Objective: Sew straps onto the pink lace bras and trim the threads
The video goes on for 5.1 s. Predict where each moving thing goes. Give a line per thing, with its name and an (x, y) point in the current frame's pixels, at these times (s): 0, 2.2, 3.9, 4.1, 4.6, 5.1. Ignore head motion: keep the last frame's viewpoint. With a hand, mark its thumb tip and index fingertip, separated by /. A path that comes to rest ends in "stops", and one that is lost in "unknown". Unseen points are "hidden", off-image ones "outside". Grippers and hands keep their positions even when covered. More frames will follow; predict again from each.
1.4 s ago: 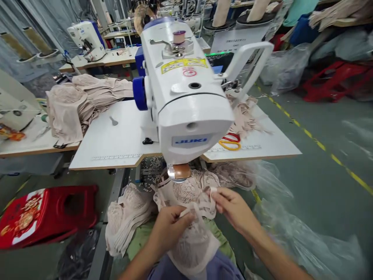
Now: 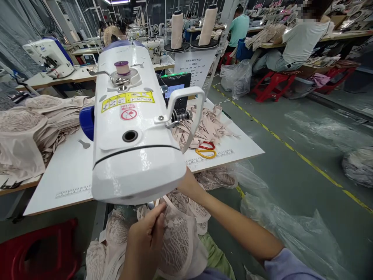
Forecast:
pink lace bra: (178, 243) (179, 221) (185, 213) (187, 214) (189, 212) (176, 213)
left hand: (161, 216)/(166, 204) (156, 211)/(160, 205) (169, 212)/(166, 196) stops

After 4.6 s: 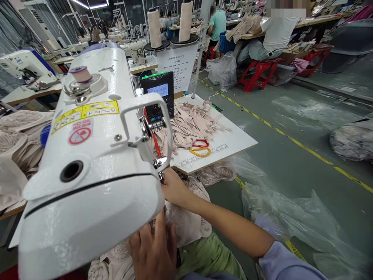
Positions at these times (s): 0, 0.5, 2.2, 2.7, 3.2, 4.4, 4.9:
pink lace bra: (186, 222) (173, 226) hidden hidden (188, 272) (177, 234) (181, 233)
right hand: (154, 181)/(151, 181) (164, 191)/(163, 187) (168, 125)/(173, 115) (157, 104)/(161, 99) outside/(179, 263) unknown

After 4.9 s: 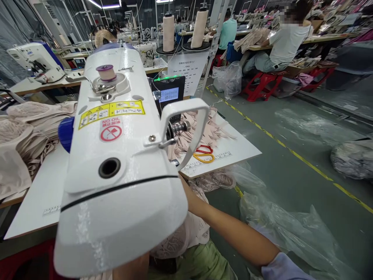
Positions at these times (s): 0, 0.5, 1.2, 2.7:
pink lace bra: (184, 237) (177, 231) (178, 232) (195, 276)
left hand: (148, 222)/(149, 214) (146, 223)/(145, 215) (145, 222)/(146, 219) (177, 256)/(179, 264)

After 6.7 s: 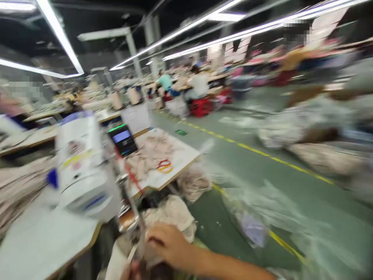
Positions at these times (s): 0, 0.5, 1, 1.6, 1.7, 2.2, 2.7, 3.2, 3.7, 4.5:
pink lace bra: (153, 247) (126, 270) (127, 276) (134, 264) (133, 263) (135, 259) (137, 258) (133, 259) (126, 241) (139, 232)
pink bra strap: (134, 250) (132, 258) (141, 258) (151, 259) (152, 255) (152, 255) (159, 255) (152, 243) (130, 219) hidden
right hand: (144, 250)/(142, 252) (134, 266)/(131, 271) (146, 271)/(150, 276) (147, 265)/(145, 269) (147, 261)/(144, 266) (152, 259)/(147, 256) (147, 261)/(148, 261) (143, 254)/(143, 252) (133, 225)/(134, 230) (131, 218)/(129, 221)

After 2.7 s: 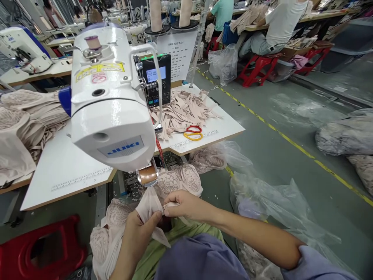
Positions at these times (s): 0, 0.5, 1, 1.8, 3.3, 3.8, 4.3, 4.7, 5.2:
pink lace bra: (154, 207) (152, 208) (148, 193) (160, 187) (166, 189) (168, 186) (170, 184) (166, 183) (152, 186)
pink bra strap: (177, 213) (174, 203) (153, 173) hidden hidden hidden hidden hidden hidden
left hand: (161, 211)/(161, 218) (146, 217)/(148, 208) (135, 222)/(127, 189) (150, 195)/(150, 176) (151, 191)/(149, 172) unknown
right hand: (164, 213)/(164, 213) (164, 209)/(163, 206) (156, 180)/(156, 185) (153, 172)/(151, 173) unknown

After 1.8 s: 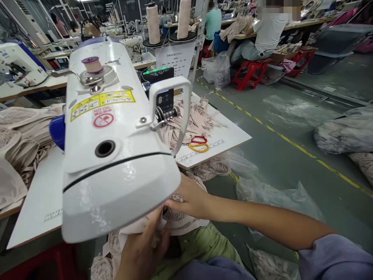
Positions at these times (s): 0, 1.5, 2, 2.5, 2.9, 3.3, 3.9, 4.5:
pink lace bra: (174, 219) (181, 222) (183, 217) (185, 213) (180, 214) (164, 219) (193, 240) (176, 240)

